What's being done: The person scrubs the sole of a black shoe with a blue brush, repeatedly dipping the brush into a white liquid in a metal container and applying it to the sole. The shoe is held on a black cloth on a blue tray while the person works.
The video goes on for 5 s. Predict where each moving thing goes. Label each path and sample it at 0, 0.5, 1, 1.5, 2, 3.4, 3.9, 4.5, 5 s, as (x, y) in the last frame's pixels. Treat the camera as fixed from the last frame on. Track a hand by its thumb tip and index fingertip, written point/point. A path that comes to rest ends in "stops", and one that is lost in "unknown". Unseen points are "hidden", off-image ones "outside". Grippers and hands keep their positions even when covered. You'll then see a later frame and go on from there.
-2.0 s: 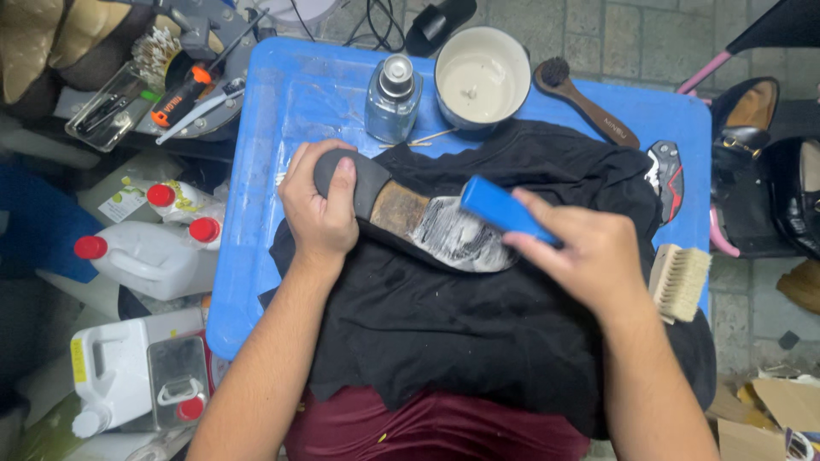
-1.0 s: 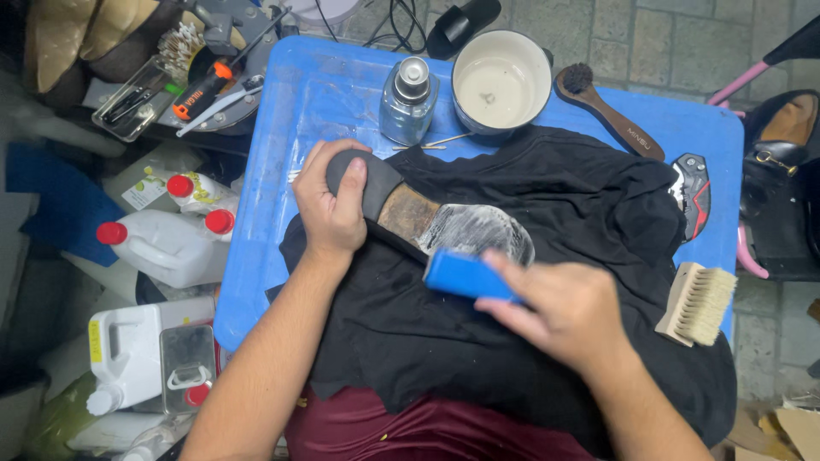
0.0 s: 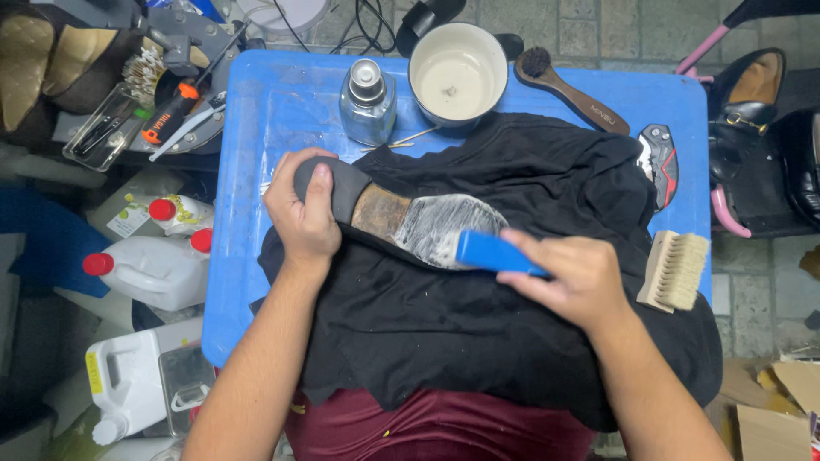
black leather shoe: (401, 219) (397, 217) (405, 215) (405, 215) (405, 215) (394, 222) (400, 220) (386, 212) (389, 231)
blue plastic scrub brush: (509, 257) (527, 223) (527, 235) (527, 228) (519, 221) (519, 200) (526, 210) (517, 212) (523, 211)
wooden block brush with pale bristles: (675, 271) (675, 271) (675, 271) (709, 233) (285, 126) (244, 126) stops
left hand: (321, 168)/(328, 157) (316, 168)/(323, 156) (447, 236)/(439, 209) (716, 278)/(713, 253) (298, 172)/(266, 116) (407, 275)/(401, 176) (354, 253)/(337, 178) (311, 207)/(300, 147) (359, 276)/(350, 175)
right hand: (501, 279)/(505, 231) (519, 246)/(537, 204) (517, 261)/(532, 216) (517, 249)/(525, 205) (515, 242)/(524, 205) (508, 225)/(520, 175) (512, 231)/(521, 184) (513, 234)/(510, 196) (513, 233)/(517, 188)

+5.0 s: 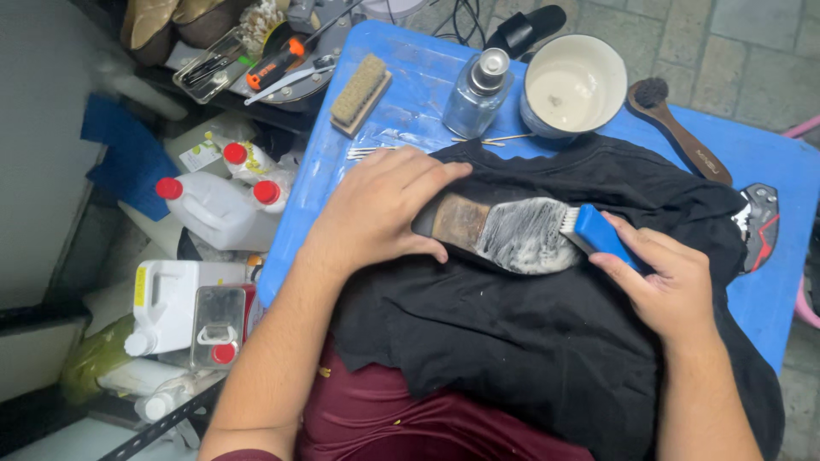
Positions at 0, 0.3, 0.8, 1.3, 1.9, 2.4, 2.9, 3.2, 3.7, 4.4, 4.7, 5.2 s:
black leather shoe: (479, 228) (495, 219) (492, 211) (482, 208) (480, 208) (481, 215) (485, 214) (480, 215) (485, 215) stops
blue plastic scrub brush: (610, 241) (619, 239) (628, 230) (619, 253) (631, 239) (557, 243) (562, 218) (527, 245) (553, 207) (509, 256) (530, 240) (565, 212)
left hand: (442, 264)/(466, 165) (460, 257)/(490, 171) (472, 253)/(497, 176) (471, 245)/(487, 173) (471, 243)/(482, 172) (466, 252)/(481, 175) (464, 251)/(477, 171) (444, 242)/(453, 167) (445, 239)/(452, 170) stops
right hand: (593, 260)/(609, 217) (598, 252)/(623, 207) (602, 252)/(627, 208) (600, 268)/(625, 230) (613, 260)/(636, 221) (551, 266)/(564, 217) (546, 246)/(566, 201) (521, 271)/(545, 223) (529, 244)/(556, 201) (507, 261)/(524, 209) (527, 266)/(548, 218) (537, 240)/(563, 196)

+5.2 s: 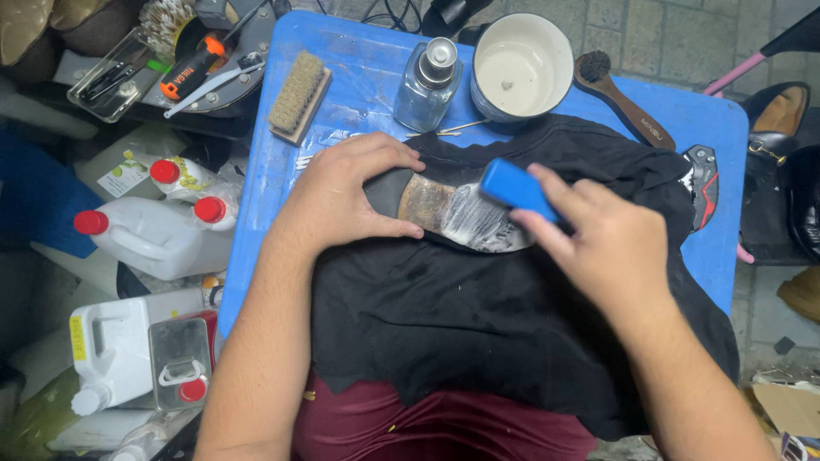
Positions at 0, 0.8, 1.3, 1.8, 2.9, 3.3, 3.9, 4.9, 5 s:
black leather shoe: (452, 205) (453, 200) (447, 208) (447, 206) (452, 202) (453, 202) (442, 191) (448, 202) (446, 198)
blue plastic scrub brush: (529, 195) (481, 235) (541, 204) (532, 213) (524, 191) (521, 196) (478, 220) (575, 203) (539, 230)
left hand: (419, 237)/(416, 169) (416, 235)/(415, 169) (414, 231)/(413, 166) (410, 237)/(407, 164) (412, 235)/(393, 160) (413, 235)/(395, 158) (408, 231)/(389, 155) (410, 229)/(395, 161) (409, 229)/(394, 161)
right hand: (506, 226)/(525, 178) (487, 253)/(489, 206) (526, 230)/(545, 182) (519, 235)/(529, 186) (518, 230)/(524, 178) (503, 230)/(516, 179) (473, 245)/(479, 195) (551, 222)/(569, 175) (535, 249)/(542, 202)

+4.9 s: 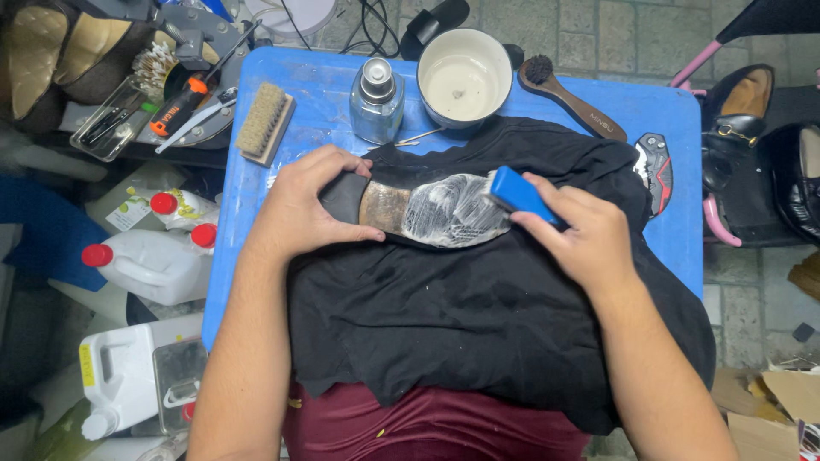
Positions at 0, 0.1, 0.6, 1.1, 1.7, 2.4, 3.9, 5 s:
black leather shoe: (413, 207) (411, 203) (411, 201) (414, 205) (413, 208) (447, 199) (462, 204) (444, 208)
blue plastic scrub brush: (529, 199) (501, 228) (516, 194) (538, 233) (509, 256) (493, 326) (489, 311) (489, 311)
black cloth: (477, 287) (477, 287) (477, 287) (477, 287) (477, 287) (477, 287) (491, 268) (471, 265)
left hand: (379, 235)/(360, 173) (379, 235)/(359, 173) (379, 230)/(361, 170) (382, 234)/(363, 174) (385, 237)/(363, 177) (417, 238)/(385, 181) (425, 242)/(406, 189) (422, 242)/(408, 191)
right hand: (513, 220)/(525, 174) (504, 247)/(506, 201) (516, 219)/(522, 173) (523, 257)/(549, 214) (504, 264)/(533, 216) (502, 349)/(512, 315) (596, 223)/(625, 191) (480, 204)/(487, 138)

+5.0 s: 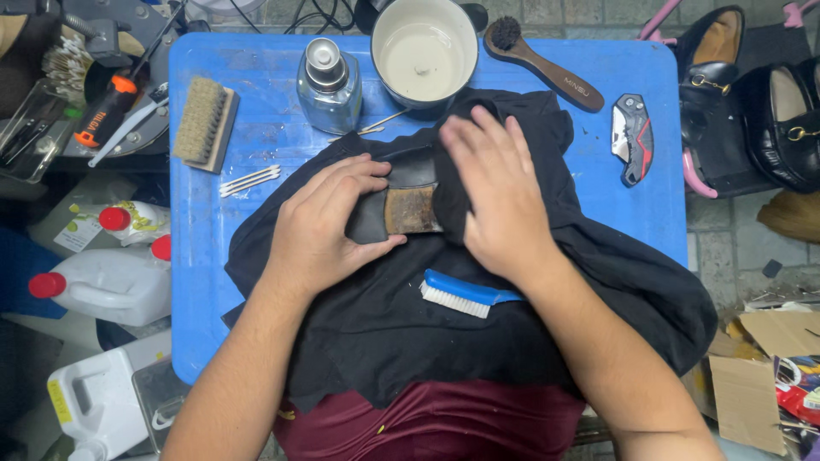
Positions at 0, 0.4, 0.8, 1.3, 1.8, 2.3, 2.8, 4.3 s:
black leather shoe: (420, 199) (414, 206) (427, 199) (409, 201) (413, 197) (425, 190) (385, 207) (408, 202)
black cloth: (455, 256) (444, 260) (452, 261) (454, 262) (453, 260) (458, 255) (439, 263) (457, 258)
left hand: (400, 237)/(378, 185) (399, 241)/(373, 184) (396, 243)/(374, 181) (399, 238)/(372, 176) (399, 236)/(370, 173) (389, 233)/(365, 169) (381, 243)/(350, 191) (382, 244)/(345, 192)
right hand: (458, 190)/(459, 116) (474, 222)/(419, 186) (500, 254)/(466, 243) (484, 239)/(432, 226) (479, 238)/(451, 227) (498, 205)/(474, 179) (454, 243)/(407, 212) (526, 189)/(507, 153)

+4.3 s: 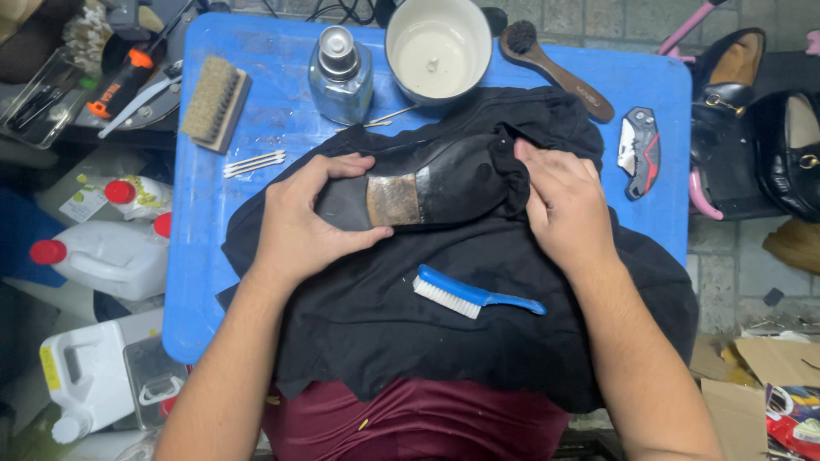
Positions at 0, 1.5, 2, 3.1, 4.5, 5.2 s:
black leather shoe: (416, 190) (431, 193) (429, 183) (442, 182) (442, 185) (428, 188)
left hand: (387, 229)/(354, 174) (396, 238)/(374, 179) (392, 230)/(363, 188) (403, 231)/(377, 190) (408, 233)/(385, 191) (407, 236)/(388, 191)
right hand: (536, 187)/(520, 148) (528, 172)/(519, 149) (558, 179)/(561, 155) (544, 168)/(546, 143) (609, 160)/(594, 135) (442, 190)/(449, 174)

